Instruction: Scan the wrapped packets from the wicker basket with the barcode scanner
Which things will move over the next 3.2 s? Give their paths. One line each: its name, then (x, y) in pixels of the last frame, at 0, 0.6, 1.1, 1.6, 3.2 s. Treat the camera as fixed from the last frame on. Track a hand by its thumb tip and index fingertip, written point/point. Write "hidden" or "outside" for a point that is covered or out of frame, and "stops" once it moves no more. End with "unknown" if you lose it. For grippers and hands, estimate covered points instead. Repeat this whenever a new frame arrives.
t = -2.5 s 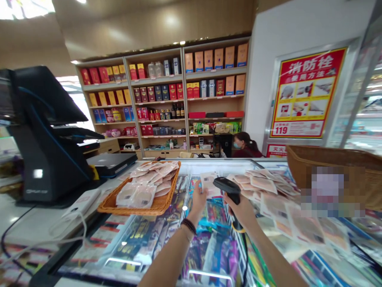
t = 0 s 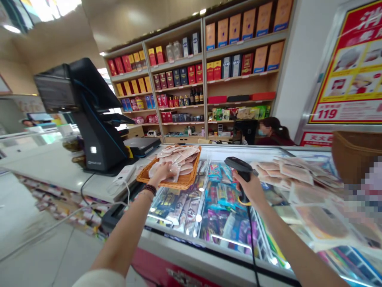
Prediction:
black handheld barcode scanner: (240, 167) (246, 168) (245, 171) (241, 175) (320, 183)
clear wrapped flat packet: hidden (185, 155) (219, 165) (215, 165) (277, 164)
right hand: (233, 172)/(236, 179) (237, 172)/(240, 179) (239, 176)/(242, 184) (238, 181)/(242, 189) (309, 186)/(313, 199)

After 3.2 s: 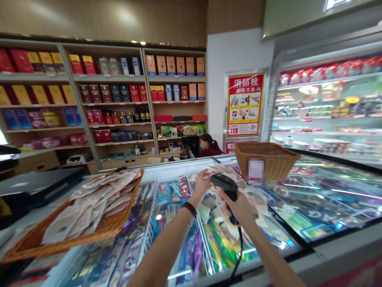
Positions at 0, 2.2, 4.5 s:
black handheld barcode scanner: (226, 185) (185, 186) (226, 185)
left hand: (212, 176)/(209, 170) (165, 189)/(164, 188) (198, 175)/(196, 171)
right hand: (220, 190)/(225, 199) (178, 193)/(184, 199) (219, 190)/(223, 199)

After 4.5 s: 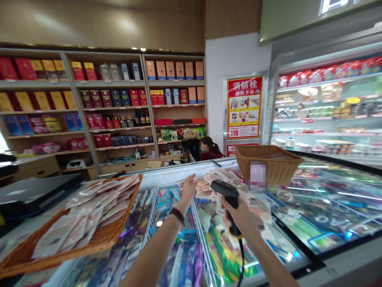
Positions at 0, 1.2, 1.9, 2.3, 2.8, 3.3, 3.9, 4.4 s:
black handheld barcode scanner: (226, 192) (173, 197) (175, 197) (177, 196) (191, 190) (187, 195) (189, 193) (225, 187)
clear wrapped flat packet: hidden hidden (118, 201) (131, 190) (172, 191) (170, 192) (169, 193) (197, 177)
right hand: (220, 197)/(224, 207) (166, 206)/(172, 209) (168, 205)/(174, 208) (170, 205)/(176, 207) (184, 196)/(190, 203) (182, 202)/(187, 208) (183, 200)/(188, 206) (218, 193)/(222, 201)

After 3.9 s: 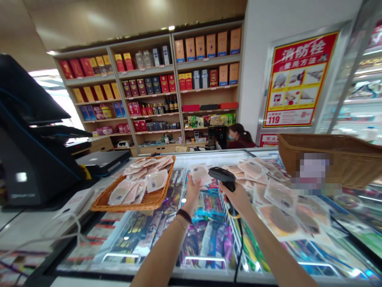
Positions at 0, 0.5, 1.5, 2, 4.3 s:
black handheld barcode scanner: (224, 177) (268, 177) (212, 172) (210, 178) (234, 177)
clear wrapped flat packet: (201, 175) (230, 164) hidden hidden hidden
clear wrapped flat packet: (156, 181) (156, 181) (158, 179) (159, 179) (203, 168)
left hand: (203, 178)/(197, 174) (229, 165)/(223, 161) unknown
right hand: (218, 183)/(223, 189) (260, 182)/(263, 192) (205, 178)/(211, 183) (203, 185)/(208, 187) (227, 182)/(232, 186)

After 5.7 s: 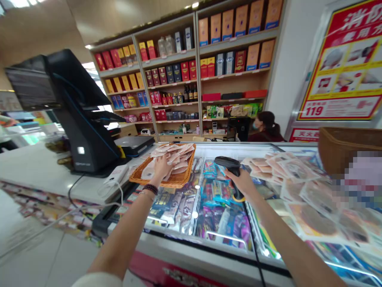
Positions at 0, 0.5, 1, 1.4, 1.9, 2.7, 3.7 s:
black handheld barcode scanner: (229, 165) (227, 169) (227, 169) (234, 168) (248, 169) (244, 173) (303, 175)
clear wrapped flat packet: (162, 167) (160, 170) (176, 169) (192, 155) (220, 160) (216, 159) (265, 147)
left hand: (175, 163)/(170, 158) (162, 159)/(161, 159) (175, 172)/(170, 162) (189, 151)/(187, 151) (221, 161)/(216, 159) (217, 163)/(213, 164) (262, 150)/(257, 153)
right hand: (223, 171)/(227, 174) (221, 175)/(225, 179) (222, 175)/(225, 178) (228, 174)/(232, 178) (241, 174)/(245, 180) (240, 179)/(243, 186) (291, 179)/(294, 190)

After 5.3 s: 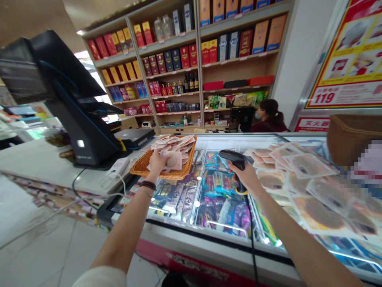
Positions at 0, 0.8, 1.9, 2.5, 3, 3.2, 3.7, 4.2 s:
black handheld barcode scanner: (234, 159) (241, 157) (236, 162) (267, 160) (315, 167) (309, 167) (243, 155) (231, 159)
clear wrapped flat packet: (173, 160) (217, 153) (210, 151) (218, 149) (283, 145) (296, 154) stops
left hand: (169, 154)/(163, 153) (215, 152)/(208, 155) (211, 155)/(205, 155) (217, 149)/(215, 151) (279, 147)/(272, 145) (265, 149)/(258, 143) (199, 148)/(197, 144) unknown
right hand: (228, 164)/(231, 166) (233, 162)/(237, 169) (230, 168)/(234, 174) (258, 164)/(262, 172) (302, 172)/(306, 183) (296, 171)/(299, 182) (237, 160)/(241, 166) (225, 164)/(229, 167)

